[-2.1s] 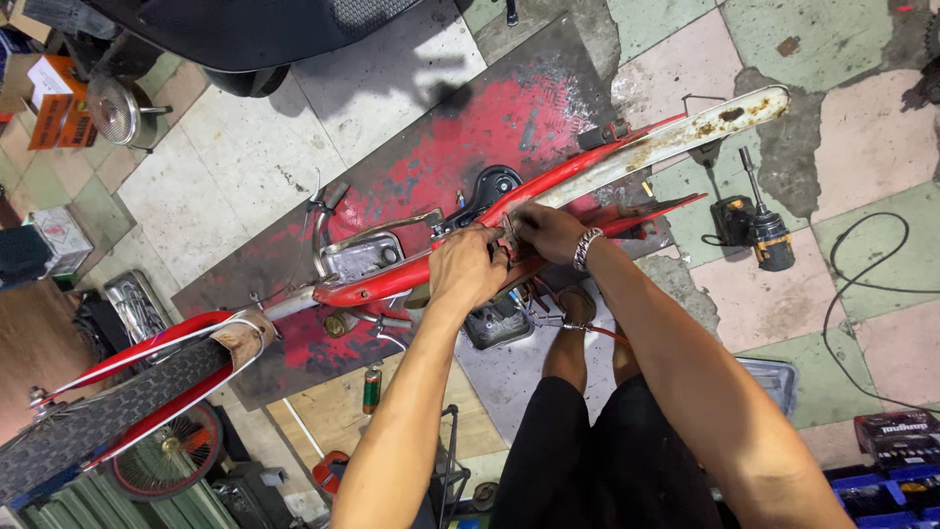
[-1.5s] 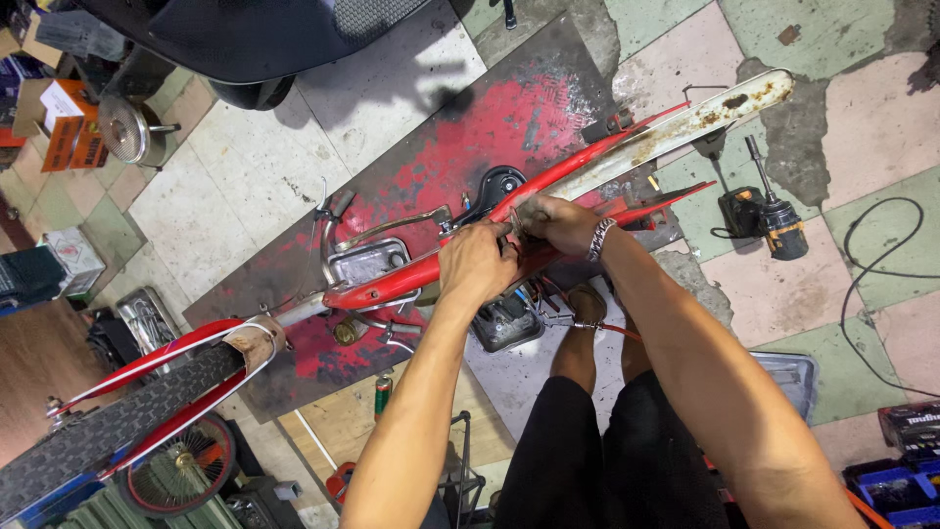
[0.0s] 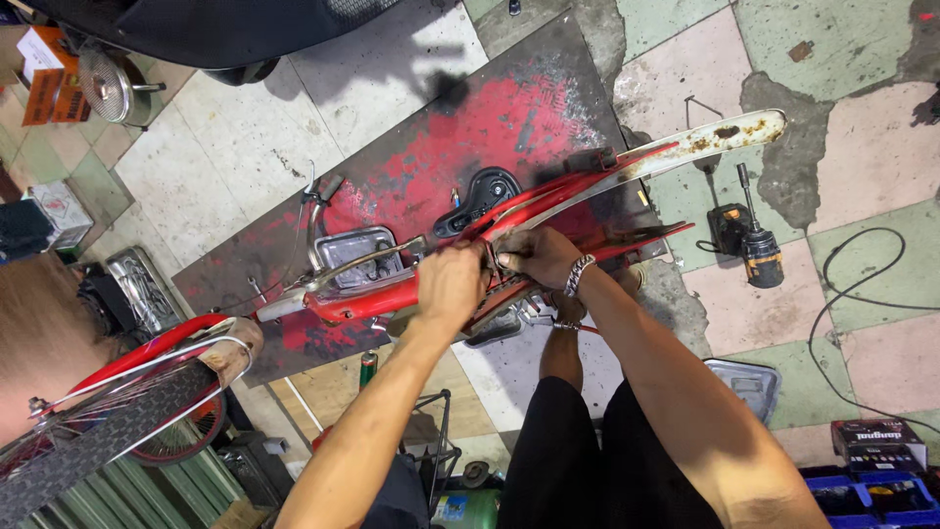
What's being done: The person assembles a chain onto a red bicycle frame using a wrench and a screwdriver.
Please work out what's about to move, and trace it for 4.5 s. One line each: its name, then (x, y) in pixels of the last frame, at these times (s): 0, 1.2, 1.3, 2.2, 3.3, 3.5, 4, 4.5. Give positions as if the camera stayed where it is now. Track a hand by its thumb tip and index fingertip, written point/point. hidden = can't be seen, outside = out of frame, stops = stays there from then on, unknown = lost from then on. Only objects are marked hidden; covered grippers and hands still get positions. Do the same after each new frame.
ratchet wrench with long socket: hidden hidden hidden hidden (513, 453) (498, 476) (428, 455) (321, 492)
left hand: (477, 269)/(480, 254) (471, 266)/(464, 251) (461, 287)/(450, 278) (498, 356)/(496, 353) (480, 418)/(490, 430) (467, 487)/(477, 501) outside outside
right hand: (502, 260)/(497, 254) (504, 254)/(503, 245) (523, 252)/(530, 228) (522, 467)/(516, 412) (516, 480)/(508, 432) (512, 494)/(483, 451) (431, 467)/(435, 452) (325, 506)/(343, 499)

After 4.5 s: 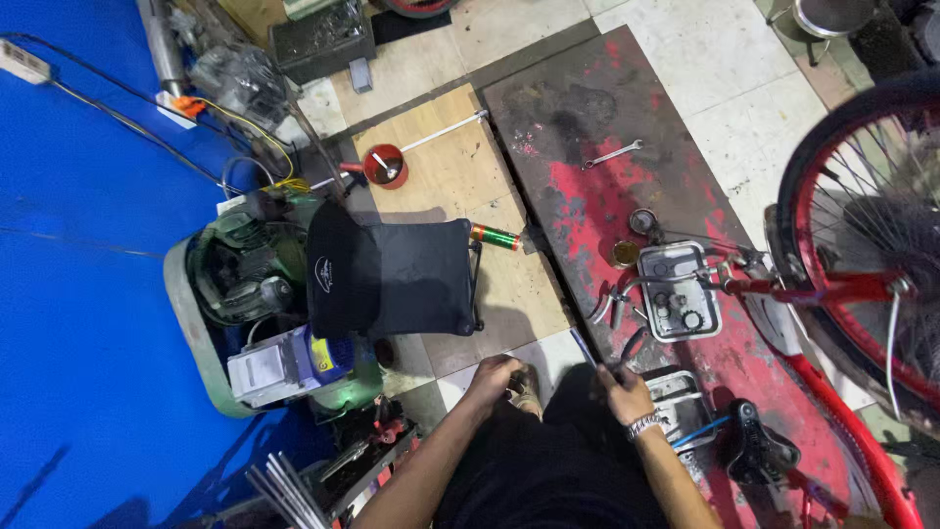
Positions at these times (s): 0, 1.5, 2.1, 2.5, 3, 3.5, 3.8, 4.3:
green and orange spray can: (496, 237) (496, 237) (497, 230) (514, 136) (555, 127) (530, 93) stops
ratchet wrench with long socket: (614, 363) (563, 243) (560, 239) (556, 241) (550, 256) (511, 143) (407, 93) (264, 50)
grey rag: hidden (517, 148) (559, 132) stops
left hand: (520, 364)/(527, 369) (525, 160)/(525, 163) (489, 225)/(470, 239) (519, 165)/(499, 151) (561, 160)/(550, 134) (411, 134)/(404, 135) (215, 99)/(210, 106) (18, 45)/outside
right hand: (600, 368)/(599, 382) (551, 240)/(547, 242) (546, 236)/(540, 239) (544, 237)/(540, 240) (532, 250)/(529, 257) (494, 149)/(493, 153) (394, 98)/(394, 104) (263, 55)/(263, 63)

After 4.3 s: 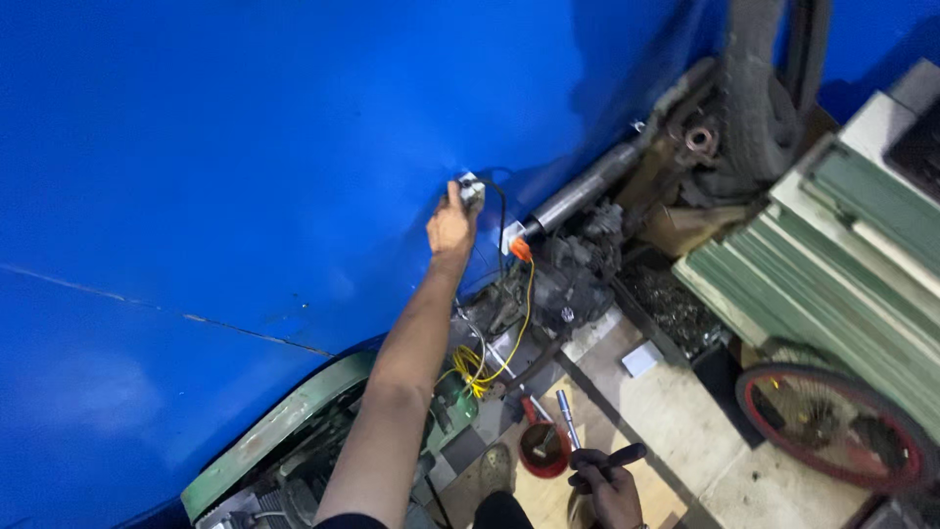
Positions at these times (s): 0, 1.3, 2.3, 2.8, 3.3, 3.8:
ratchet wrench with long socket: (590, 457) (577, 302) (576, 301) (577, 297) (574, 311) outside
left hand: (478, 206)/(456, 181) (475, 204)/(458, 184) (475, 204)/(457, 183) (477, 201)/(457, 181) (485, 210)/(459, 213) outside
right hand: (584, 461)/(575, 454) (583, 312)/(576, 315) (582, 308)/(574, 311) (583, 305)/(575, 308) (587, 314)/(583, 316) outside

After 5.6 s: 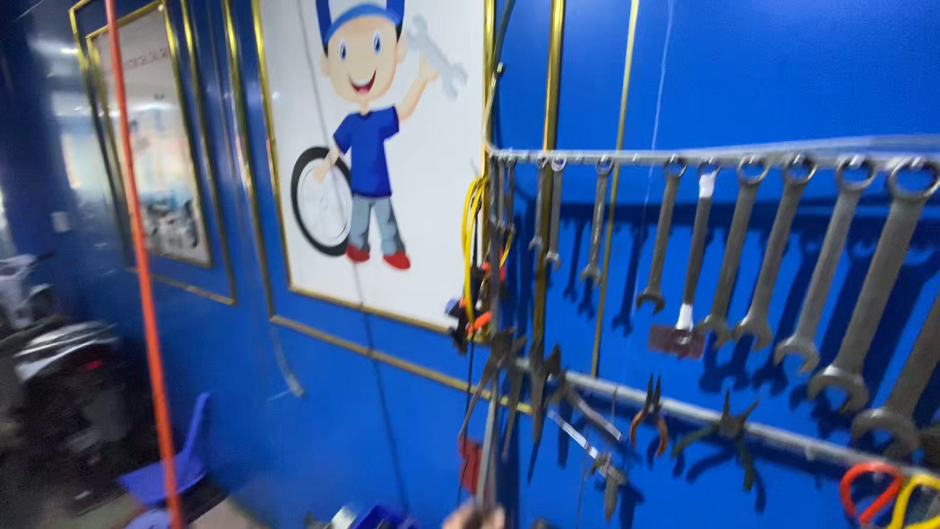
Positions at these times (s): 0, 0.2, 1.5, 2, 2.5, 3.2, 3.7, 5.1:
small steel wrench: (504, 220) (503, 232) outside hidden hidden hidden hidden hidden
right hand: (548, 435)/(548, 423) (607, 304)/(613, 292) outside outside unknown

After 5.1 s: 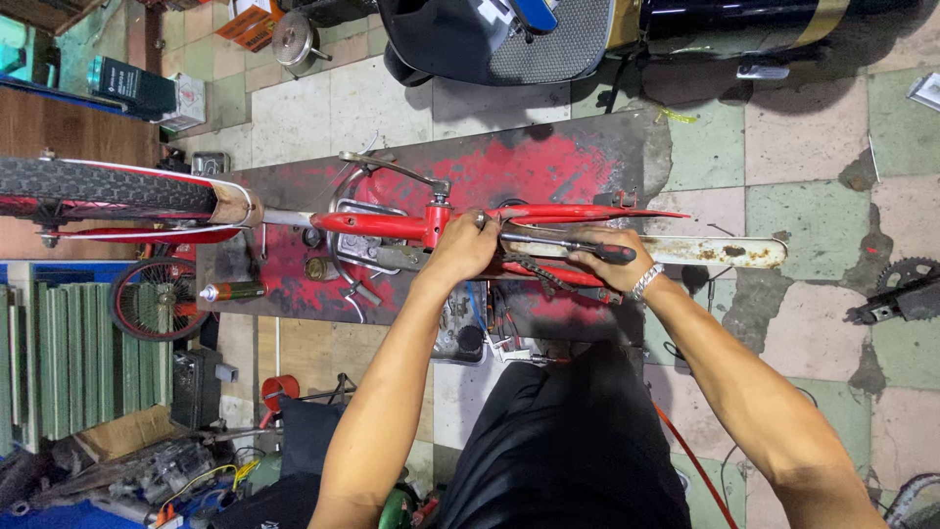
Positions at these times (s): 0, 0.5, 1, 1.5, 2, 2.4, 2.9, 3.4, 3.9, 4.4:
ratchet wrench with long socket: (580, 247) (579, 238) (578, 229) (586, 235) (589, 230) (588, 228) (586, 232) (584, 243) (582, 238) (586, 234)
small steel wrench: (480, 219) (484, 219) (486, 217) (485, 215) (480, 214) (481, 214) (485, 213) (489, 223) (470, 203) (565, 343)
left hand: (494, 218)/(482, 222) (494, 219)/(483, 219) (494, 219)/(483, 222) (494, 216)/(481, 216) (491, 217)/(482, 217) (491, 215)/(481, 215) (494, 213)/(486, 218) (498, 224)/(484, 218) (481, 200)/(477, 204) (560, 351)/(559, 352)
right hand: (572, 257)/(571, 234) (573, 247)/(578, 232) (573, 236)/(579, 230) (593, 234)/(577, 234) (598, 238)/(570, 219) (597, 236)/(570, 217) (578, 259)/(576, 230) stops

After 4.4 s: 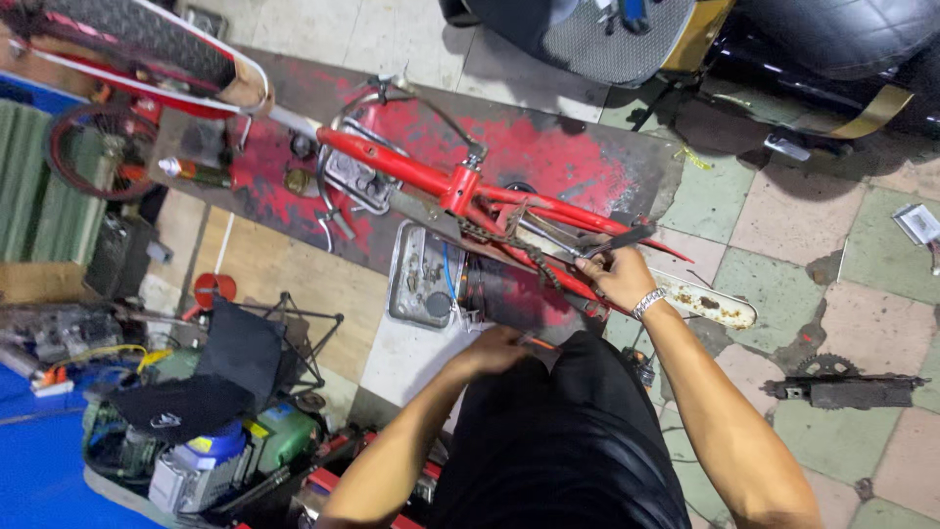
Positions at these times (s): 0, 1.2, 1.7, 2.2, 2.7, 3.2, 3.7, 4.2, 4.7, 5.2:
ratchet wrench with long socket: (595, 250) (598, 254) (657, 350) (489, 381) (394, 361) (396, 323) hidden hidden hidden hidden
small steel wrench: (532, 341) hidden hidden hidden (408, 243) (408, 243) (408, 243) (408, 243) (408, 243) hidden
metal tray of small bolts: (426, 276) (426, 276) (426, 276) (426, 276) (426, 276) (426, 276) (426, 278) (419, 260) (411, 227) (401, 230)
tire inflator gun with gauge and blue hose: (451, 309) (451, 309) (451, 309) (451, 309) (451, 309) (451, 309) (460, 313) (462, 299) (517, 392) (572, 312)
left hand: (527, 348)/(524, 348) (469, 207)/(465, 196) (607, 392)/(612, 354) (471, 421)/(456, 403) (380, 394)/(371, 382) (397, 320)/(402, 324) (417, 284)/(413, 283) (394, 274)/(385, 279) (395, 264)/(388, 265) (436, 321)/(436, 324)
right hand: (579, 264)/(580, 243) (581, 264)/(585, 246) (640, 374)/(641, 363) (501, 399)/(494, 399) (396, 384)/(397, 380) (391, 355)/(398, 353) (452, 334)/(473, 314) (460, 311)/(473, 301) (517, 403)/(530, 391) (544, 313)/(560, 319)

